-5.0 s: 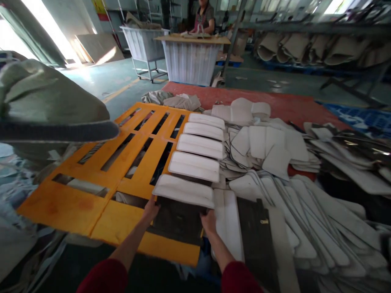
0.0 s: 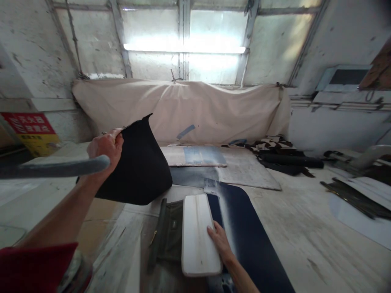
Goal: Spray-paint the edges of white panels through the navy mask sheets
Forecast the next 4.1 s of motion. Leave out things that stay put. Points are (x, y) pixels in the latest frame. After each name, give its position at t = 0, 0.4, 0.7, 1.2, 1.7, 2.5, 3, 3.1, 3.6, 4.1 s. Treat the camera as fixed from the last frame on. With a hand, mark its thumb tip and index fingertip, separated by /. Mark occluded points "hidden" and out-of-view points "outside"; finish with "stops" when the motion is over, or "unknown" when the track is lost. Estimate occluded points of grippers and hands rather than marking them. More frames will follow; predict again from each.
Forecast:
white panel with dark olive fabric flap: (195, 234) (203, 225) (204, 226) (204, 225) (205, 227) (206, 232) stops
black-navy mask sheet: (136, 167) (155, 170) (157, 169) (156, 172) (156, 172) (158, 174) (155, 177) (155, 177) (155, 177) (153, 184)
left hand: (121, 136)/(121, 130) (142, 147)/(141, 141) (146, 148)/(145, 141) (143, 149)/(143, 144) (143, 150)/(142, 144) (144, 152)/(145, 146) (142, 153)/(143, 148) (143, 153)/(143, 147) (141, 153)/(142, 148) (141, 159)/(144, 155)
right hand: (207, 227)/(206, 225) (215, 220)/(213, 219) (219, 226)/(220, 231) (219, 226)/(218, 229) (221, 227)/(224, 234) (222, 229)/(224, 236) (224, 230)/(223, 236) (224, 231)/(223, 237) (227, 237)/(222, 236) (200, 234)/(197, 216)

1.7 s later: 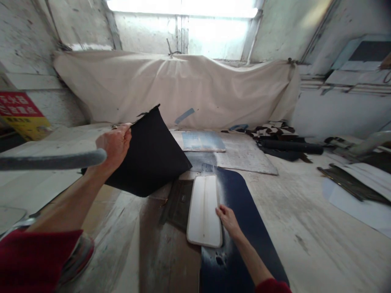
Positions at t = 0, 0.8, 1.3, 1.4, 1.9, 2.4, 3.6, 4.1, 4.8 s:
white panel with dark olive fabric flap: (200, 209) (201, 213) (201, 214) (201, 215) (202, 215) (204, 213) (210, 204) (209, 206) (210, 208)
black-navy mask sheet: (148, 155) (150, 158) (147, 161) (147, 161) (147, 161) (144, 169) (173, 213) (172, 209) (170, 203)
left hand: (130, 131)/(131, 125) (133, 133)/(134, 127) (131, 134)/(132, 129) (132, 135)/(133, 129) (129, 134)/(131, 130) (129, 141)/(133, 137) (152, 192)/(153, 188) unknown
right hand: (215, 209)/(218, 215) (216, 210)/(218, 217) (218, 212)/(217, 217) (219, 212)/(217, 218) (221, 218)/(216, 217) (195, 215)/(193, 199) (212, 210)/(212, 199) stops

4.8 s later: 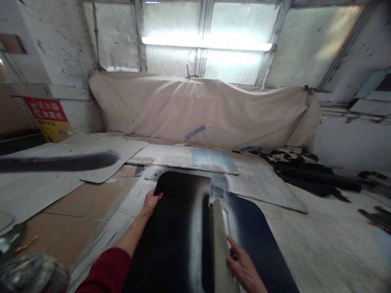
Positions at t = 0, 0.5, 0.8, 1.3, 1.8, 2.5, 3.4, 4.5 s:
white panel with dark olive fabric flap: (221, 247) (222, 248) (221, 247) (219, 251) (218, 255) stops
black-navy mask sheet: (173, 234) (175, 238) (174, 241) (163, 249) (160, 255) (156, 259) (151, 264) (152, 268)
navy blue mask sheet: (257, 243) (257, 243) (257, 243) (257, 243) (257, 243) (257, 243) (267, 271) (274, 279)
left hand: (166, 192)/(163, 188) (167, 191)/(166, 192) (166, 193)/(164, 192) (150, 217)/(146, 209) (144, 241)/(144, 234) (140, 244)/(145, 230) (139, 243)/(145, 232) (132, 253)/(139, 240)
right hand: (229, 257)/(227, 238) (226, 255)/(224, 236) (219, 251)/(217, 233) (207, 248)/(209, 234) (204, 260)/(204, 237) (254, 278)/(261, 264) outside outside/(202, 289)

